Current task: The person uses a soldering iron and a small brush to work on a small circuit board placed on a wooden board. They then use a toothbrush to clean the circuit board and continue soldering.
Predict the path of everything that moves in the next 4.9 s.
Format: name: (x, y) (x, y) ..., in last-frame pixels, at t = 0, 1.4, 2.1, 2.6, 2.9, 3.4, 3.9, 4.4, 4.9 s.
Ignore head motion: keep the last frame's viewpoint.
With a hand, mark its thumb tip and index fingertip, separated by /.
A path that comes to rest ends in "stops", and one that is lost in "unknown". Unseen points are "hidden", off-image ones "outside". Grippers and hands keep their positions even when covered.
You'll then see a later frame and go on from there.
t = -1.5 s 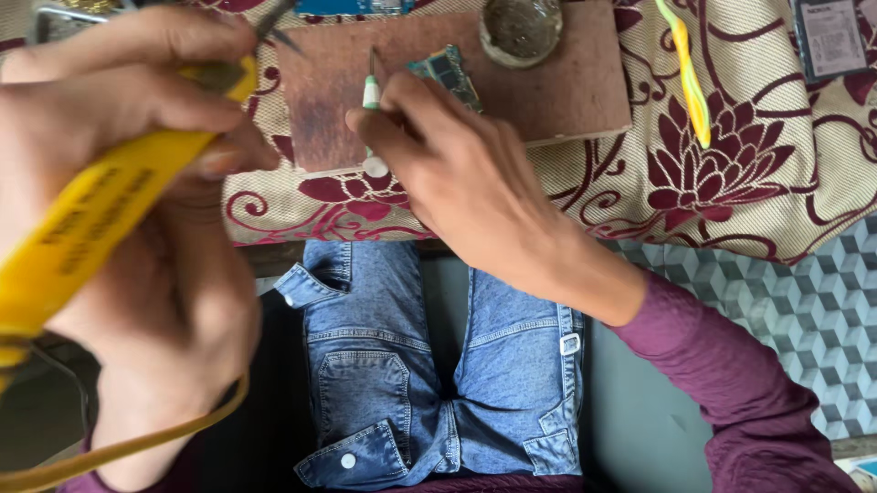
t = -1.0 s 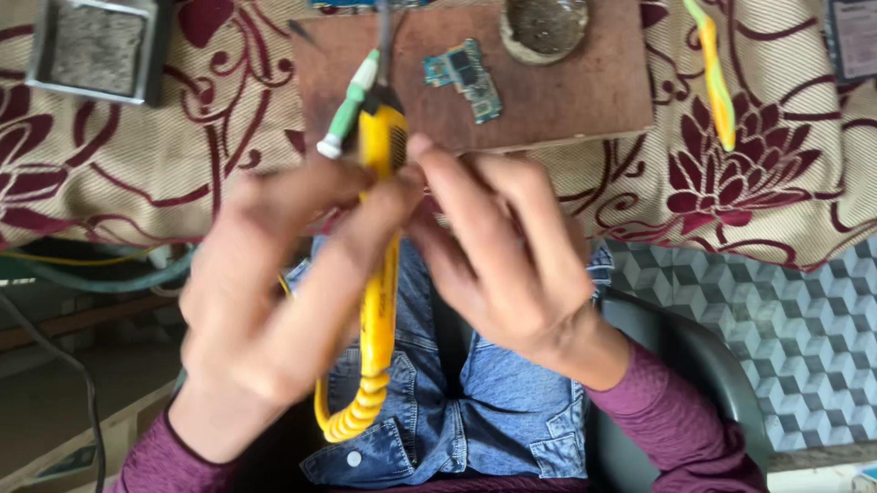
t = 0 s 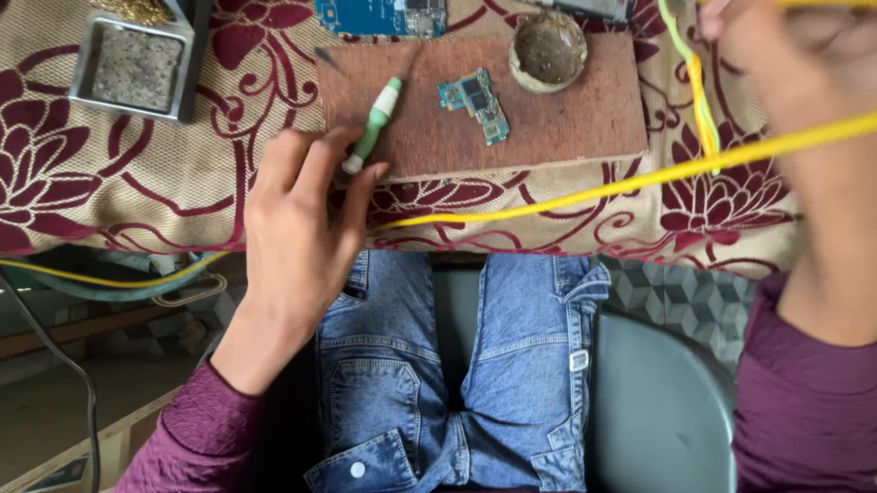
yellow soldering iron: (781, 3) (793, 5) (698, 21) (692, 22) (615, 15) (606, 22) (605, 27) (603, 26) (595, 30)
green and white screwdriver: (381, 110) (397, 142) (409, 157) (399, 157) (447, 149) (472, 152) (483, 143) (503, 139) (485, 120)
left hand: (372, 171)/(352, 136) (351, 176)/(342, 158) (367, 181)/(371, 176) (358, 177)/(359, 167) (396, 185)/(396, 182) (425, 169)/(454, 149) (455, 143)/(475, 128) (495, 156)/(514, 125) (475, 113)/(482, 101)
right hand: (716, 44)/(737, 17) (804, 26)/(773, 42) (692, 32)/(688, 26) (683, 36)/(676, 33) (654, 13)/(645, 38) (647, 9)/(640, 48) (650, 24)/(635, 67) (658, 15)/(633, 51) (651, 16)/(631, 71)

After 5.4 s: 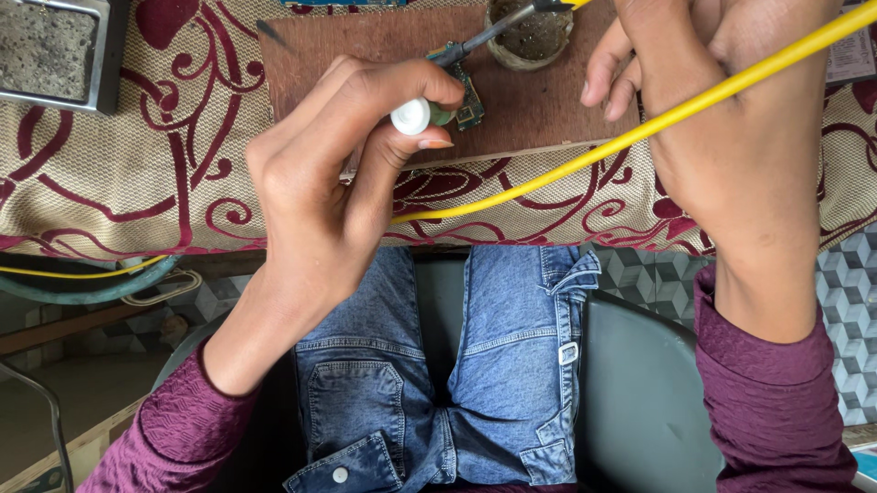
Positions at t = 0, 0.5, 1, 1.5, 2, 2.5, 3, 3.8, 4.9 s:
yellow soldering iron: (555, 4) (545, 6) (522, 11) (498, 28) (499, 32) (496, 34) (488, 39) (489, 37) (496, 35)
green and white screwdriver: (432, 115) (437, 103) (436, 105) (440, 108) (420, 89) (422, 94) (430, 81) (385, 127) (371, 116)
small green circuit board: (458, 85) (460, 74) (459, 71) (459, 76) (454, 98) (436, 85) stops
left hand: (418, 105)/(433, 96) (433, 106)/(447, 70) (429, 106)/(436, 87) (442, 101)/(454, 84) (408, 102)/(426, 61) (414, 108)/(433, 69) (430, 95)/(437, 74) (382, 140)/(406, 143) (354, 122)/(388, 120)
right hand: outside/(615, 54) outside/(613, 54) outside/(616, 54) (644, 28)/(616, 69) (657, 74)/(618, 70) (654, 65)/(618, 82) (657, 67)/(620, 82) (648, 50)/(602, 78) (603, 16)/(587, 65)

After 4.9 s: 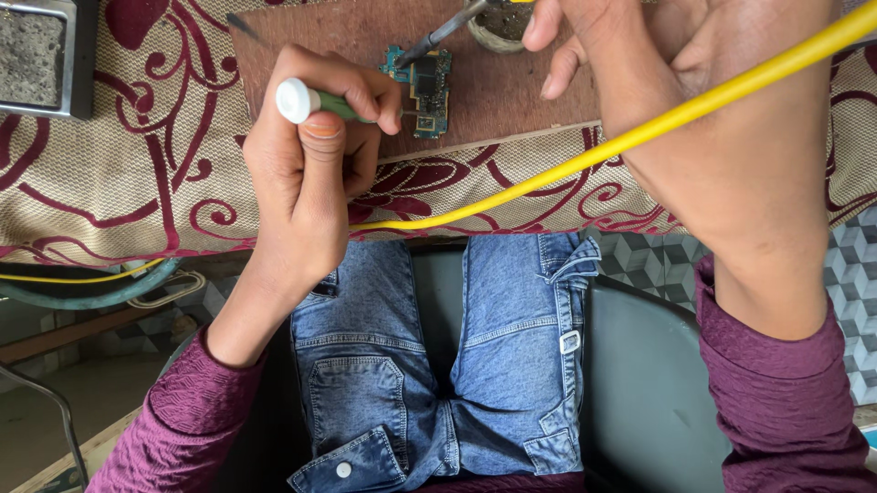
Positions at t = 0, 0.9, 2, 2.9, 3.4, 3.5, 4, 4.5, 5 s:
yellow soldering iron: (469, 12) outside outside outside outside outside outside outside outside
green and white screwdriver: (343, 107) (337, 98) (319, 78) (303, 59) (305, 58) (304, 60) (303, 59) (287, 44) (289, 51)
left hand: (321, 114)/(363, 110) (305, 104)/(353, 109) (285, 91)/(337, 85) (291, 64)/(332, 75) (291, 56)/(334, 69) (291, 59)/(330, 75) (291, 56)/(330, 73) (249, 54)/(299, 58) (252, 60)/(303, 65)
right hand: outside/(569, 40) outside/(638, 28) (661, 3)/(621, 36) outside/(580, 12) outside/(594, 34) outside/(594, 37) outside/(587, 28) (618, 3)/(606, 17) outside/(607, 16)

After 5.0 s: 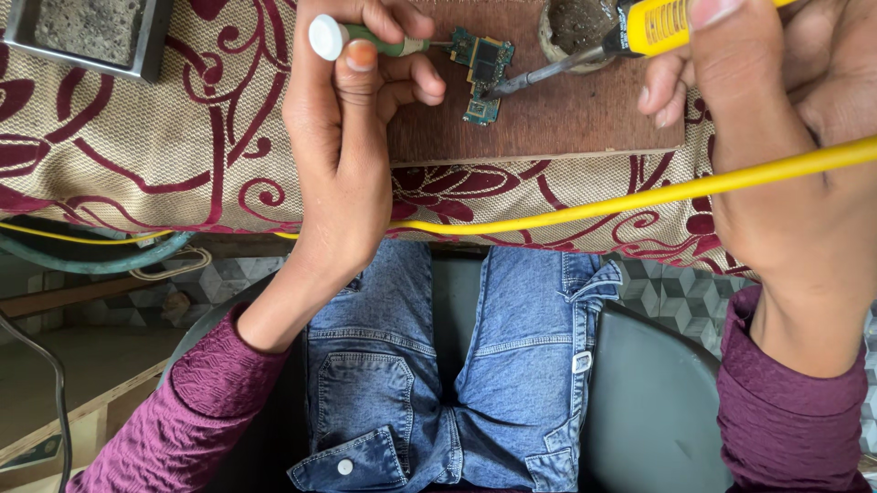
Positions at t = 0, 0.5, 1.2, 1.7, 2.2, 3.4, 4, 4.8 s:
yellow soldering iron: (671, 19) (680, 11) (686, 15) (679, 23) (672, 27) (650, 27) stops
green and white screwdriver: (386, 44) (368, 37) (387, 69) (373, 88) (368, 87) (379, 91) (376, 96) (379, 109)
left hand: (354, 48)/(392, 60) (346, 39)/(377, 50) (381, 66)/(396, 83) (347, 90)/(381, 96) (339, 89)/(375, 97) (366, 98)/(387, 95) (365, 100)/(385, 96) (365, 113)/(383, 108)
right hand: (729, 28)/(702, 52) (740, 3)/(690, 49) (730, 33)/(698, 54) (732, 14)/(689, 71) (741, 30)/(702, 82) (731, 4)/(704, 107) (702, 4)/(698, 82) (676, 22)/(692, 18)

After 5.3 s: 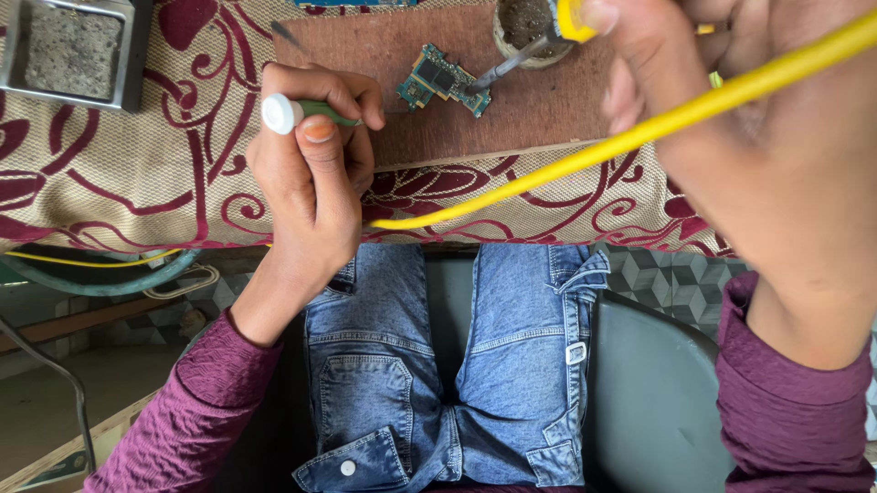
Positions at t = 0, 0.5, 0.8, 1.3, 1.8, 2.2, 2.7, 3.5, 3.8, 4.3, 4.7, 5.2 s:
yellow soldering iron: (578, 16) outside hidden hidden hidden hidden (573, 6) (629, 2) (625, 9) (616, 14) (664, 21) (674, 24)
right hand: (616, 9)/(615, 22) (775, 53)/outside (742, 51)/(706, 10) outside/(672, 9) (716, 16)/outside (712, 13)/outside outside (702, 1)/(644, 22) (693, 17)/(649, 29) (675, 44)/(656, 43) (663, 16)/(657, 26) (666, 35)/(674, 22)

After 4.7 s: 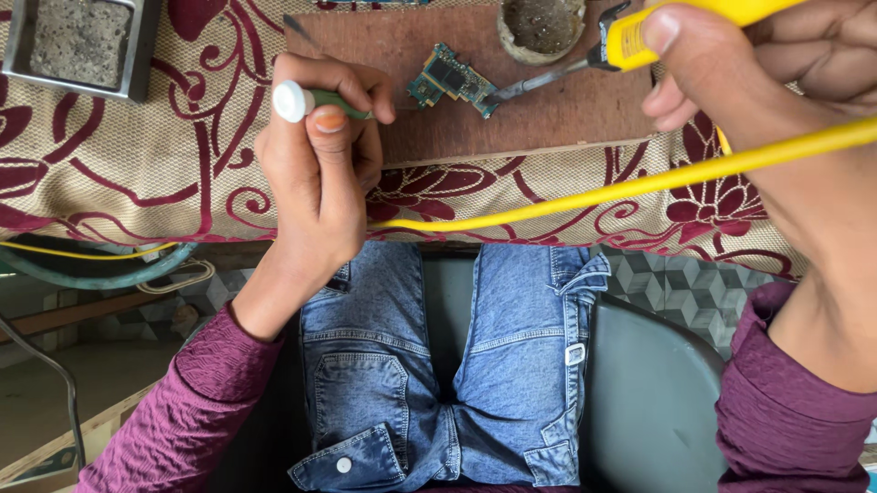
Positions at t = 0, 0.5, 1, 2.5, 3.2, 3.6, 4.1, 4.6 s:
yellow soldering iron: (671, 26) (682, 28) (675, 24) (648, 29) (634, 31) (628, 31) (632, 32) (635, 32)
right hand: (671, 21)/(664, 30) (674, 39)/(682, 27) (660, 26)/(659, 37) (649, 40)/(650, 83) (655, 27)/(667, 89) (660, 27)/(676, 100) (640, 35)/(652, 37) (646, 40)/(674, 23)

